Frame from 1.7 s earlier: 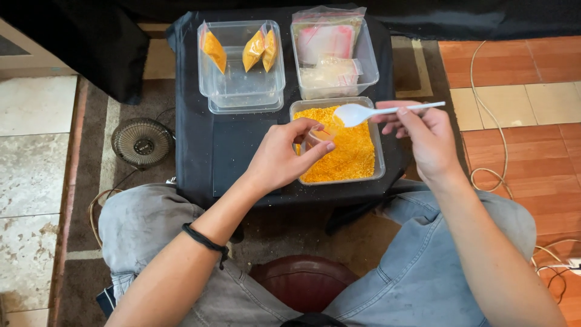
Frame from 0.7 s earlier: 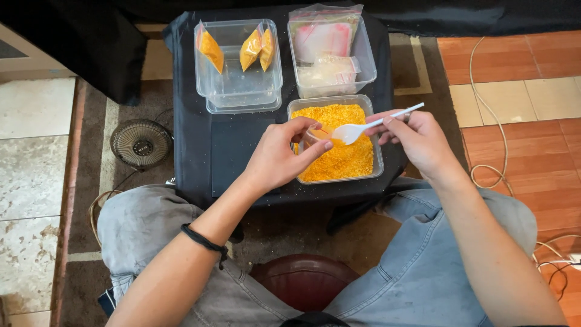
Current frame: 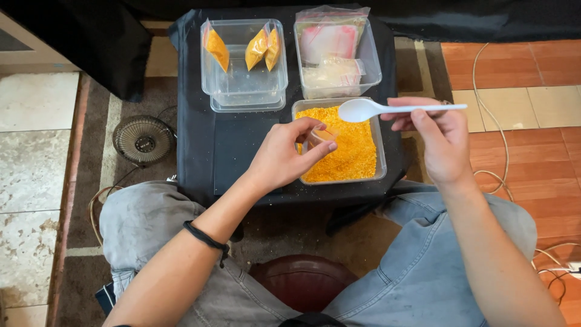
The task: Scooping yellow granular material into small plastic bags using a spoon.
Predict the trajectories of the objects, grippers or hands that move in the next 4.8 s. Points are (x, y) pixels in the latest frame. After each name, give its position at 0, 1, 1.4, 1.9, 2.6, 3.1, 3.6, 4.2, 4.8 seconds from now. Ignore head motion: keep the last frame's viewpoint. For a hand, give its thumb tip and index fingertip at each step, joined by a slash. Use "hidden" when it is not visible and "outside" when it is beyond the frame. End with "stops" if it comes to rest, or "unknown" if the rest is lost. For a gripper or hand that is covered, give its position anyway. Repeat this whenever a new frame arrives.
white plastic spoon: (390, 109) (376, 119) (375, 121) (371, 126) (379, 114) (368, 128) (376, 122) (367, 129) (378, 120)
right hand: (410, 110)/(389, 102) (401, 117)/(378, 109) (394, 118)/(376, 113) (387, 123)/(369, 120) (399, 115)/(380, 108) (380, 126)/(364, 122) (397, 122)/(376, 113) (381, 129)/(365, 125) (400, 119)/(378, 113)

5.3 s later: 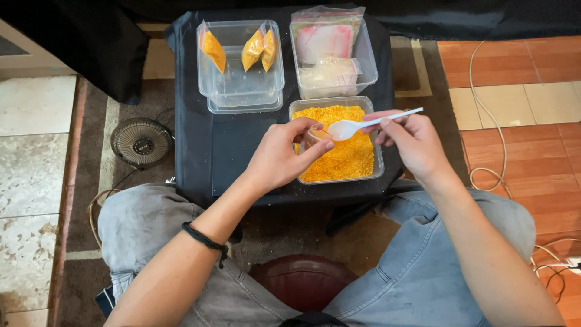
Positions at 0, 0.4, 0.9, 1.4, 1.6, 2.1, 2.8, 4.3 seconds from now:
white plastic spoon: (368, 124) (371, 123) (382, 115) (385, 127) (384, 126) (369, 124) (376, 126) (367, 129)
right hand: (384, 122)/(368, 117) (388, 119)/(369, 116) (406, 112)/(384, 108) (394, 120)/(379, 127) (397, 116)/(379, 122) (391, 121)/(371, 115) (391, 121)/(373, 121) (381, 125)/(364, 123)

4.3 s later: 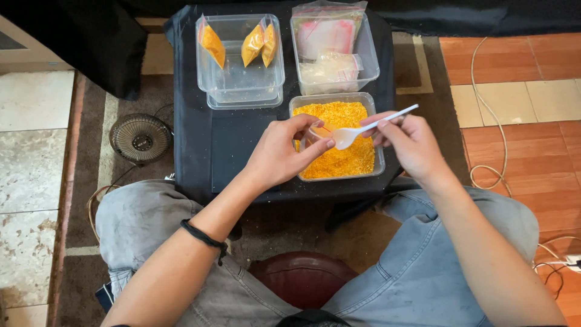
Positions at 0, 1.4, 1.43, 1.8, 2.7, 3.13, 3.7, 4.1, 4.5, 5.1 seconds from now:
white plastic spoon: (368, 127) (361, 131) (362, 130) (385, 110) (372, 125) (383, 110) (382, 113) (362, 129) (383, 112) (372, 121)
right hand: (382, 123)/(365, 121) (375, 129)/(359, 125) (375, 129)/(359, 126) (406, 107)/(385, 102) (387, 121)/(370, 120) (405, 107)/(385, 103) (396, 112)/(378, 107) (375, 128)/(357, 123) (401, 110)/(381, 105) (387, 119)/(371, 114)

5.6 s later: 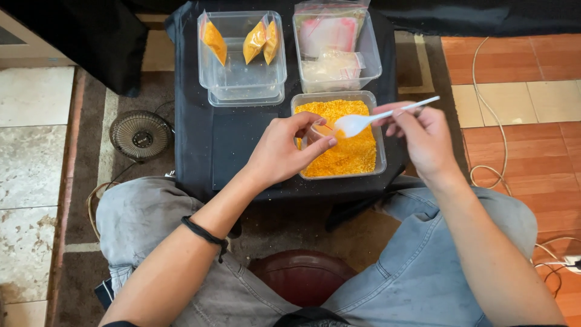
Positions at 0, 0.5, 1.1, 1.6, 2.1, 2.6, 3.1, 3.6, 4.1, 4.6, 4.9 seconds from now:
white plastic spoon: (378, 116) (387, 110) (364, 130) (377, 113) (370, 122) (374, 118) (388, 110) (365, 125) (380, 113) (388, 107) (376, 125)
right hand: (395, 112)/(377, 109) (407, 110)/(385, 104) (377, 126)/(360, 125) (396, 112)/(375, 107) (385, 120)/(369, 116) (391, 114)/(373, 111) (409, 111)/(387, 102) (375, 127)/(358, 121) (398, 112)/(378, 107) (406, 111)/(386, 104) (391, 121)/(373, 118)

